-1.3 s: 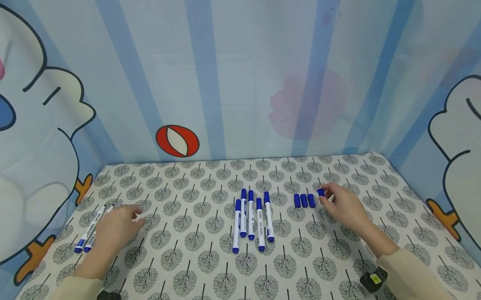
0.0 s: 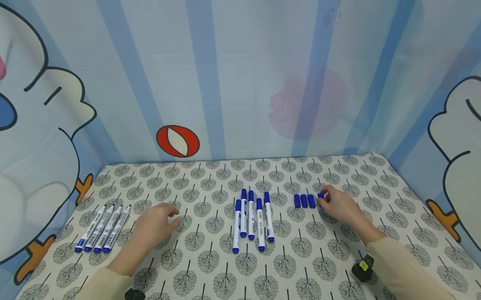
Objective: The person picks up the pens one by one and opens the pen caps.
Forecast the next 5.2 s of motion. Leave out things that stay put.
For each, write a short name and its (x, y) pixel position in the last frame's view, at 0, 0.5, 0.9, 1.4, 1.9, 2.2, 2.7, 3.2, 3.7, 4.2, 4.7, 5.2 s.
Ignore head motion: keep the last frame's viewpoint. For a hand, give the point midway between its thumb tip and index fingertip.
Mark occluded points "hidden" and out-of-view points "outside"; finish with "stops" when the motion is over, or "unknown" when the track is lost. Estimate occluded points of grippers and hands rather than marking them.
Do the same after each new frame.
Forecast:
white marker pen with blue end: (237, 229) (237, 229) (237, 229) (237, 229) (237, 229) (237, 229) (236, 229) (231, 226) (226, 222) (222, 213) (224, 207) (235, 206)
blue pen cap: (238, 205) (238, 205) (238, 205) (238, 205) (238, 205) (238, 205) (238, 205) (238, 205) (236, 204) (237, 197) (244, 195) (256, 198)
left hand: (184, 213) (195, 215) (202, 215) (215, 215) (231, 217) (237, 218) (240, 220) (231, 221) (227, 220) (225, 210) (224, 204) (231, 204)
right hand: (313, 193) (312, 194) (312, 193) (313, 188) (311, 184) (305, 184) (293, 188) (289, 190) (286, 192) (283, 194) (276, 196) (269, 196)

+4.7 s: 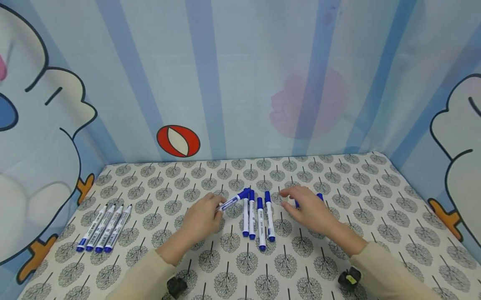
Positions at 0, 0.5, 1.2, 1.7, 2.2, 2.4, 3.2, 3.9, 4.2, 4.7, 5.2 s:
white marker pen with blue end: (225, 207) (235, 206) (247, 210) (248, 211) (249, 210) (249, 211) (220, 206) (201, 208) (193, 208) (177, 211) (160, 213)
blue pen cap: (244, 194) (256, 197) (271, 204) (272, 207) (273, 207) (272, 209) (290, 202) (292, 200) (296, 199) (302, 199) (306, 197)
left hand: (225, 203) (232, 204) (243, 206) (245, 208) (245, 207) (245, 207) (217, 204) (202, 207) (194, 208) (180, 211) (166, 213)
right hand: (277, 195) (269, 196) (263, 201) (263, 203) (264, 204) (264, 206) (282, 198) (285, 197) (288, 196) (294, 196) (298, 196)

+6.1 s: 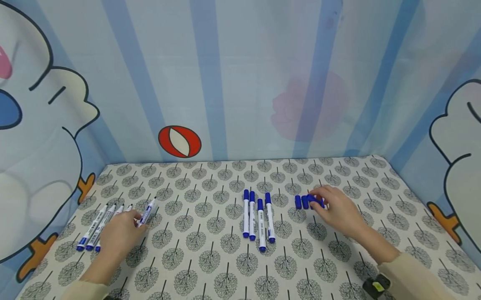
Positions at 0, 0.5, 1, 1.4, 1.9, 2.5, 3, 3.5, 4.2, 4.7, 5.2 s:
white marker pen with blue end: (143, 219) (137, 222) (134, 224) (131, 225) stops
blue pen cap: (313, 198) (314, 198) (315, 198) (315, 198) (315, 199) (315, 199) (315, 197) (319, 193) (325, 192) (328, 194) (329, 196)
left hand: (150, 218) (143, 222) (141, 224) (139, 224) (137, 223) (137, 223) (145, 217) (159, 214) (179, 210) (193, 212) (204, 215)
right hand: (304, 196) (306, 196) (307, 196) (306, 196) (306, 196) (306, 197) (308, 195) (311, 192) (317, 190) (320, 192) (322, 195)

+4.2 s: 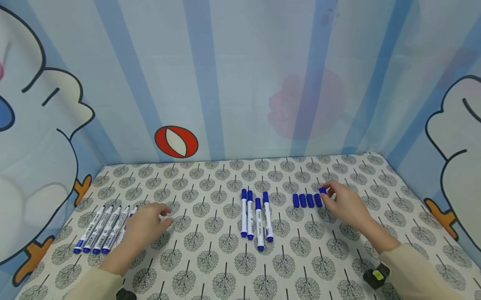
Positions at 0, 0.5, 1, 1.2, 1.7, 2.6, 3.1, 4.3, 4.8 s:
left hand: (177, 211) (191, 212) (201, 216) (204, 216) (210, 216) (227, 212) (235, 210) (242, 207) (242, 212)
right hand: (315, 189) (318, 190) (319, 193) (320, 193) (319, 193) (318, 191) (321, 185) (297, 186) (293, 189)

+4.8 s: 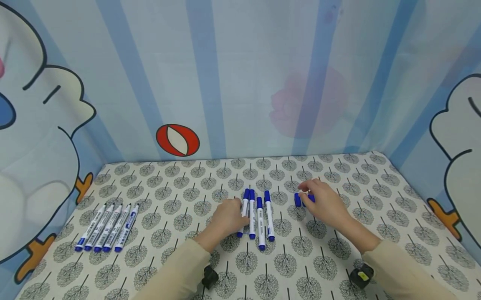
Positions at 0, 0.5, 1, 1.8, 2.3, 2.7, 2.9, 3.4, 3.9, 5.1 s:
white marker pen with blue end: (243, 215) (240, 215) (236, 210) (235, 205) (239, 205) (243, 207) (246, 208) (249, 209) (249, 209) (227, 204)
blue pen cap: (247, 194) (247, 194) (246, 190) (254, 191) (262, 196) (266, 201) (269, 204) (272, 207) (272, 207) (293, 200)
left hand: (243, 211) (241, 211) (237, 203) (236, 200) (237, 203) (240, 204) (242, 205) (244, 205) (245, 206) (223, 201)
right hand: (294, 189) (294, 190) (292, 191) (284, 190) (276, 192) (268, 197) (266, 200) (263, 204) (263, 203) (283, 199)

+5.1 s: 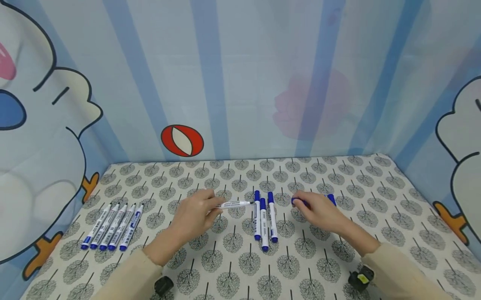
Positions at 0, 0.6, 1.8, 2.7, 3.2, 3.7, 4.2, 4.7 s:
white marker pen with blue end: (231, 205) (228, 204) (195, 206) (170, 212) (158, 217) (152, 221) (151, 224) (146, 225)
blue pen cap: (297, 201) (293, 200) (299, 201) (309, 201) (314, 200) (322, 198) (326, 199) (326, 199)
left hand: (226, 202) (223, 201) (195, 205) (174, 213) (164, 215) (158, 220) (157, 222) (153, 222)
right hand: (286, 201) (285, 197) (291, 198) (301, 200) (307, 198) (313, 196) (317, 196) (319, 197)

